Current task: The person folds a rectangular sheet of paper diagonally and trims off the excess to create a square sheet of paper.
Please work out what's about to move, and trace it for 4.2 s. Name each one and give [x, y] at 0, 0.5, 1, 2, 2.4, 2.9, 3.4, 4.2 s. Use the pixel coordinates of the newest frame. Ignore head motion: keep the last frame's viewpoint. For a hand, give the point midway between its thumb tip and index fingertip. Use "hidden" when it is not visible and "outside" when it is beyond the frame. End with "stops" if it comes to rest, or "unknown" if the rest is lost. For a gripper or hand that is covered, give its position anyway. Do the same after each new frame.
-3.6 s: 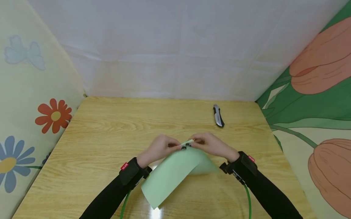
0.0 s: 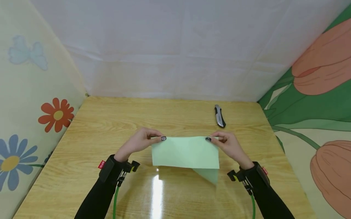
left hand: [158, 140] [161, 141] [164, 141] [170, 145] [171, 145] [174, 145] [176, 144] [179, 142]
right hand: [205, 140] [204, 140] [203, 141] [194, 145] [191, 146] [188, 146] [187, 145] [184, 142]

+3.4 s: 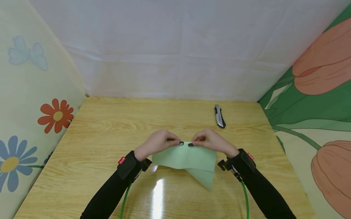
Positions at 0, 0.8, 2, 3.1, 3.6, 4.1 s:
light green paper sheet: [188, 158] [188, 158] [188, 155] [191, 155] [181, 157] [177, 152]
left hand: [176, 144] [179, 143] [174, 143] [161, 140] [156, 136] [152, 127]
right hand: [187, 146] [183, 143] [189, 143] [196, 141] [198, 152] [192, 155]

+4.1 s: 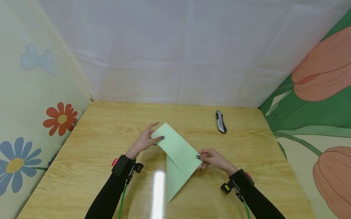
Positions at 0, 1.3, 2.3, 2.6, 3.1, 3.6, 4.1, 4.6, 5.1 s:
light green paper sheet: [179, 156] [181, 152] [183, 150] [182, 149] [179, 148] stops
black and silver utility knife: [220, 122] [220, 122] [216, 125] [206, 134] [200, 143] [195, 150] [199, 154] [201, 157] [203, 158]
left hand: [154, 130] [173, 165] [177, 163] [177, 165] [175, 166] [175, 167] [176, 167] [175, 164] [173, 161]
right hand: [194, 159] [207, 136] [216, 123] [205, 136] [196, 147] [190, 153] [194, 155] [197, 157] [201, 159]

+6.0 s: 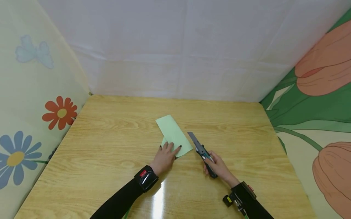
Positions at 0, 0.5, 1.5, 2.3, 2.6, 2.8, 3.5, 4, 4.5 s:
black and silver utility knife: [205, 158] [204, 158] [202, 163] [201, 162] [200, 162] [200, 160] [201, 162] [200, 165] [200, 165]
right hand: [199, 159] [199, 162] [199, 166] [200, 166] [200, 164] [199, 165] [200, 167] [199, 172] [200, 172]

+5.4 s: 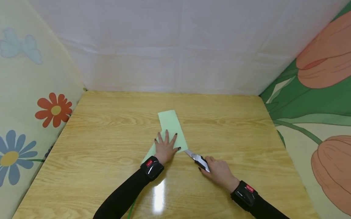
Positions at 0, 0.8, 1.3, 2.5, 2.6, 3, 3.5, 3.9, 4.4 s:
light green paper sheet: [171, 134] [171, 136] [173, 139] stops
black and silver utility knife: [200, 161] [201, 161] [200, 161] [198, 156] [198, 155] [198, 154] [197, 152] [198, 151] [197, 148]
left hand: [172, 142] [173, 145] [172, 148] stops
right hand: [198, 167] [200, 167] [199, 167] [196, 161] [195, 160] [195, 159] [195, 156] [195, 155] [194, 152]

